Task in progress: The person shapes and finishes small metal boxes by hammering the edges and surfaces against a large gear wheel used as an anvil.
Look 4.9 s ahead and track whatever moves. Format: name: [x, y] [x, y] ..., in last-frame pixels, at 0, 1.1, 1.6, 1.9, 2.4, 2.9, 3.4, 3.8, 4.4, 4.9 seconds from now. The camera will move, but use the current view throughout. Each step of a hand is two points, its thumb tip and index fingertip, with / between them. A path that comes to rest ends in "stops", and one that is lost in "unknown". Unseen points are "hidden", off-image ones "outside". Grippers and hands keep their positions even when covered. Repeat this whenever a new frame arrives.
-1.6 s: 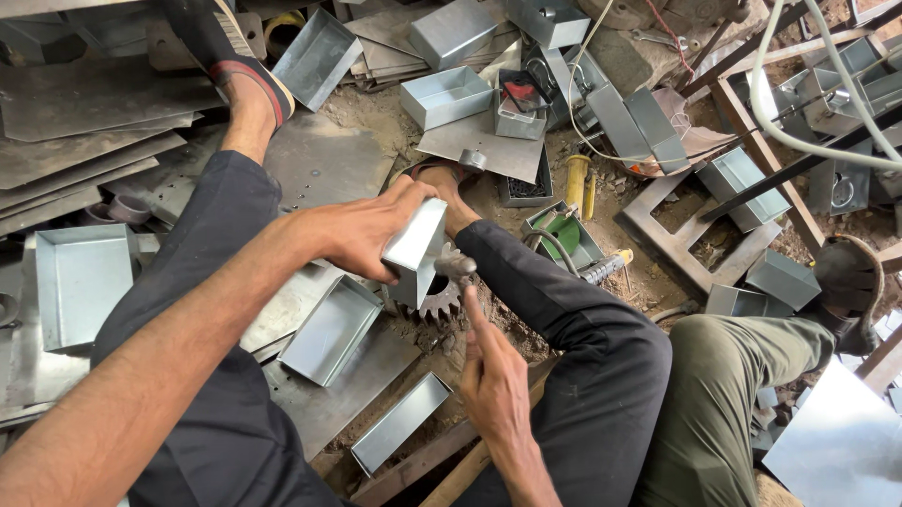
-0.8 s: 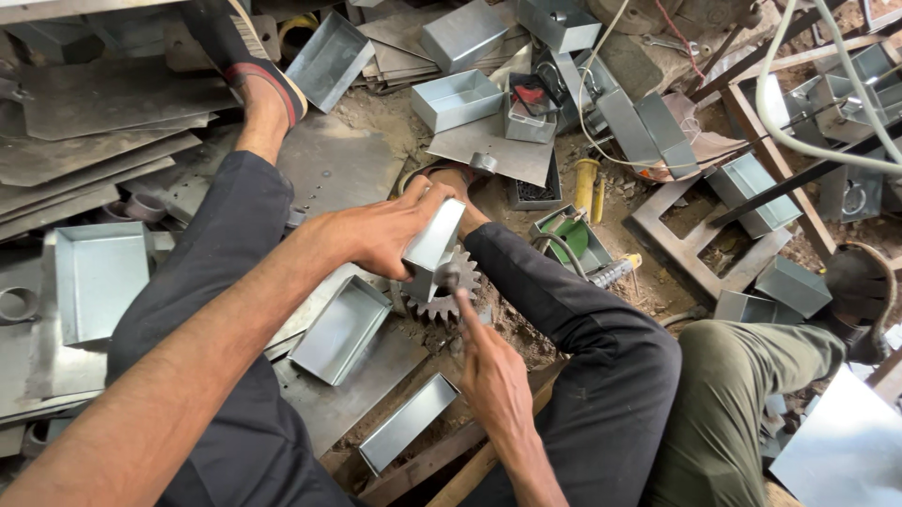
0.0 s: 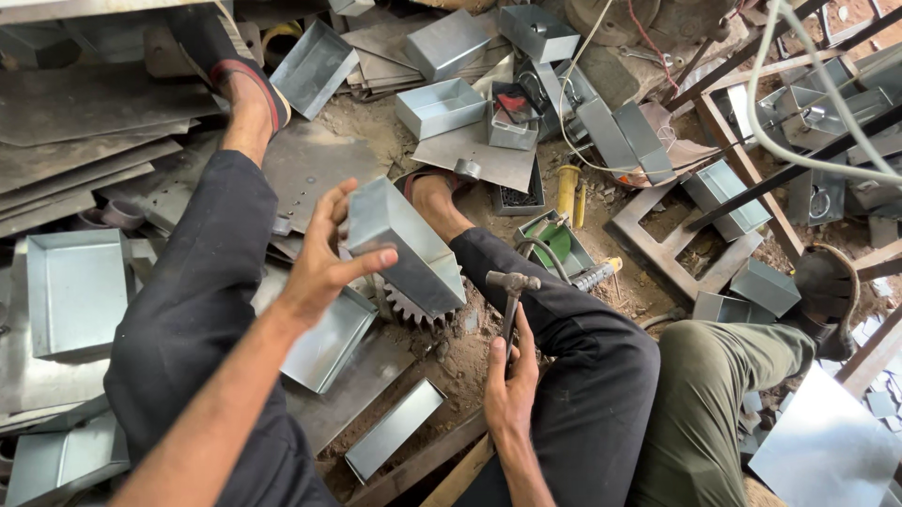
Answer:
ball-peen hammer: [509, 315] [514, 276] [534, 258] [494, 290] [481, 323] [493, 316] [497, 316] [499, 309] [556, 291] [523, 322]
open galvanized metal box: [403, 248] [393, 279] [398, 278] [414, 291] [396, 287] [412, 291] [418, 284] [428, 284] [427, 287] [410, 313]
left hand: [402, 267]/[361, 183] [360, 262]/[365, 273] [365, 263]/[369, 283] [379, 271]/[375, 281] [364, 271]/[364, 278] [412, 281]/[396, 238] [420, 311]/[398, 269] [431, 311]/[403, 282] [428, 316]/[405, 285] [423, 330]/[401, 298]
right hand: [498, 339]/[522, 305] [516, 331]/[530, 278] [521, 313]/[543, 257] [487, 338]/[504, 285] [478, 353]/[496, 308] [489, 344]/[507, 307] [491, 344]/[513, 305] [501, 356]/[514, 303] [541, 345]/[568, 295] [503, 346]/[508, 318]

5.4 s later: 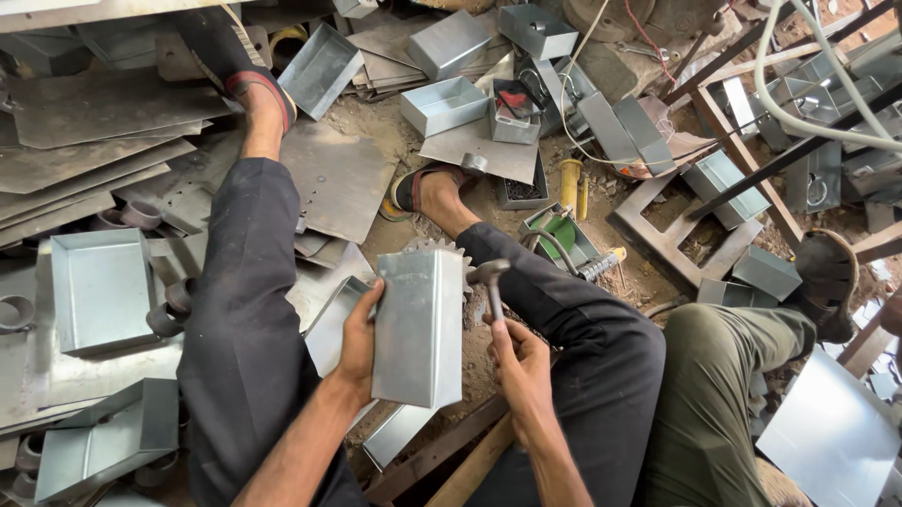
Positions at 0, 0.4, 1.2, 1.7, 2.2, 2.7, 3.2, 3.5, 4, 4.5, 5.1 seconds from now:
ball-peen hammer: [496, 307] [508, 309] [513, 324] [515, 294] [452, 262] [512, 317] [548, 315] [471, 304] [500, 306] [499, 326] [489, 329]
open galvanized metal box: [417, 327] [434, 336] [426, 319] [421, 325] [420, 325] [397, 295] [388, 282] [395, 285] [388, 286] [368, 165] [357, 141]
left hand: [379, 282]/[433, 294] [401, 291]/[451, 305] [420, 322]/[444, 327] [429, 323]/[426, 324] [425, 320]/[429, 317] [386, 294]/[411, 298] [394, 280]/[402, 288] [401, 285]/[405, 292] [389, 284]/[396, 295] [364, 180]/[350, 183] [336, 305]/[308, 285]
right hand: [493, 321]/[481, 318] [467, 338]/[485, 316] [506, 345]/[493, 331] [529, 342]/[534, 281] [478, 320]/[469, 261] [511, 346]/[525, 302] [541, 364]/[561, 325] [488, 357]/[487, 304] [500, 330]/[507, 290] [497, 348]/[505, 315] [488, 345]/[498, 312]

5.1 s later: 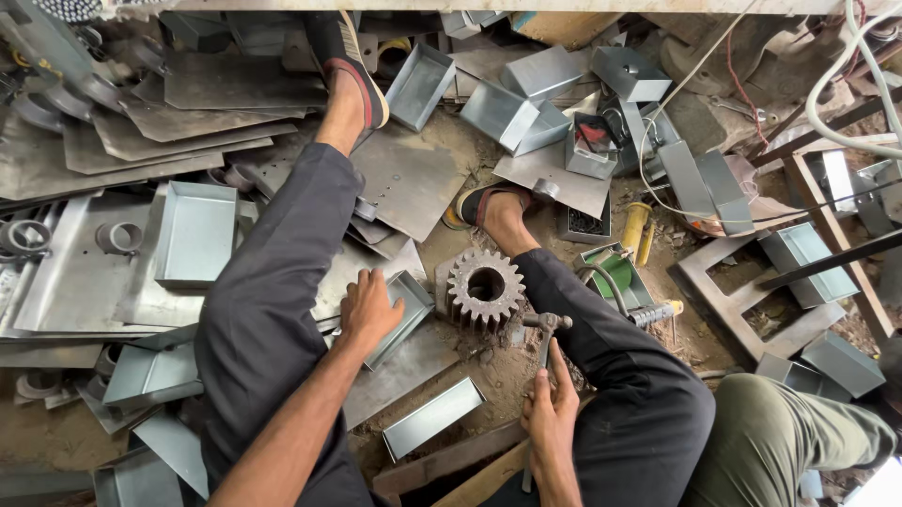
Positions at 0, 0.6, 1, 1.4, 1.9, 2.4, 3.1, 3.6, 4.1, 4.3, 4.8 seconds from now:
ball-peen hammer: [543, 358] [548, 356] [549, 358] [579, 309] [579, 302] [557, 388] [545, 377] [722, 329] [612, 292] [514, 269] [580, 268]
open galvanized metal box: [395, 317] [404, 307] [470, 293] [472, 292] [469, 291] [472, 334] [469, 261] [477, 259] stops
left hand: [398, 302]/[377, 278] [396, 306]/[377, 264] [468, 272]/[480, 255] [470, 286]/[478, 272] [466, 286]/[477, 271] [481, 356]/[470, 289] [498, 307]/[449, 228] [493, 313]/[459, 221] stops
right hand: [539, 373]/[555, 343] [545, 370]/[560, 339] [543, 374]/[560, 344] [584, 352]/[601, 308] [573, 334]/[582, 282] [550, 403]/[569, 375] [541, 397]/[558, 366] [645, 371]/[727, 317] [579, 342]/[598, 294] [535, 324]/[526, 262] [579, 317]/[595, 264]

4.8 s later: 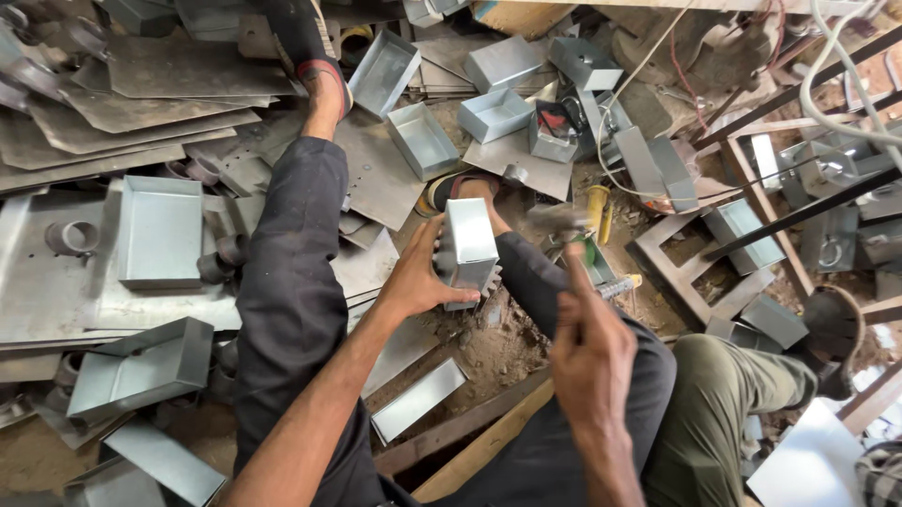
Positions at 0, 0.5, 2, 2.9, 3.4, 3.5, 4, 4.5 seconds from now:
ball-peen hammer: [568, 251] [551, 275] [593, 141] [521, 142] [597, 275] [592, 310] [587, 311] [545, 275]
open galvanized metal box: [469, 248] [469, 252] [469, 251] [475, 249] [471, 250] [473, 256] [473, 272] [473, 273]
left hand: [477, 299]/[444, 213] [478, 302]/[444, 216] [476, 304]/[445, 219] [478, 304]/[449, 221] [463, 282]/[474, 224] [483, 314]/[485, 232] [485, 296]/[473, 256] [478, 296]/[465, 259]
right hand: [568, 298]/[583, 246] [543, 314]/[563, 267] [597, 184]/[609, 129] [538, 193]/[528, 136] [585, 303]/[612, 260] [580, 334]/[603, 296] [579, 341]/[596, 302] [547, 308]/[554, 266]

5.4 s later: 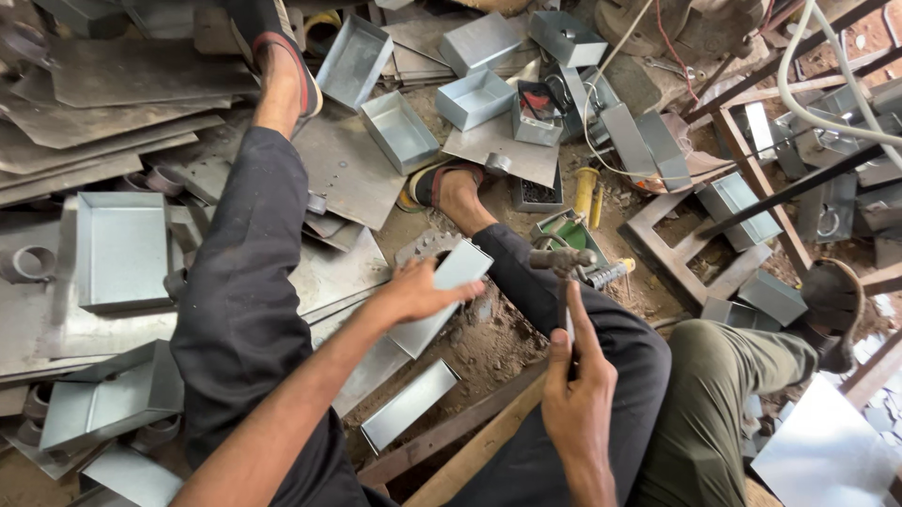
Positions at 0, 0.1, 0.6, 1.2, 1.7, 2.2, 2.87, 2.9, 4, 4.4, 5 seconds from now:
ball-peen hammer: [567, 294] [560, 299] [551, 302] [510, 269] [690, 251] [543, 237] [545, 245] [550, 250] [462, 261] [482, 258] [466, 254]
open galvanized metal box: [440, 299] [437, 299] [436, 234] [449, 231] [451, 228] [454, 228] [453, 225] [453, 228] [429, 320] stops
left hand: [481, 294]/[430, 254] [468, 281]/[419, 260] [473, 266]/[412, 208] [479, 269]/[425, 210] [479, 268]/[423, 206] [481, 267]/[424, 205] [480, 266]/[423, 199] [480, 267]/[424, 198] [435, 284]/[449, 314] [441, 289]/[449, 315] [440, 287]/[427, 308]
right hand: [558, 329]/[577, 283] [555, 334]/[573, 289] [548, 346]/[561, 296] [542, 308]/[547, 263] [635, 314]/[673, 252] [540, 302]/[541, 241] [540, 305]/[554, 244] [544, 305]/[564, 244] [492, 308]/[474, 255] [498, 303]/[488, 247] [487, 297]/[477, 248]

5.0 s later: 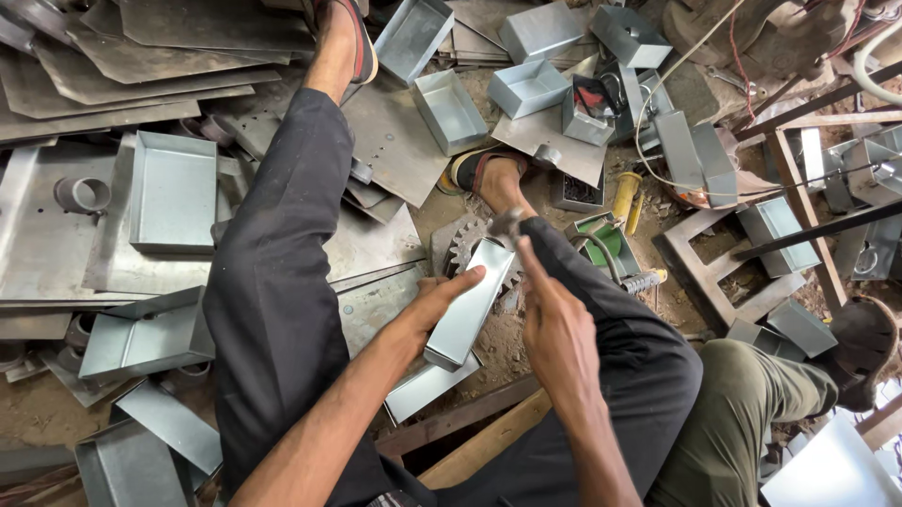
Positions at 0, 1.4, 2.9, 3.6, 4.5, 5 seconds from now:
ball-peen hammer: [516, 242] [659, 259] [533, 219] [594, 308] [606, 273] [569, 286]
open galvanized metal box: [469, 303] [489, 230] [482, 308] [479, 256] [482, 236] [482, 235]
left hand: [480, 273]/[460, 293] [507, 273]/[461, 208] [487, 282]/[492, 301] [497, 278]/[448, 215] stops
right hand: [531, 287]/[528, 238] [647, 317]/[686, 258] [543, 285]/[536, 222] [589, 342]/[613, 300] [594, 331]/[608, 274] [561, 330]/[569, 274]

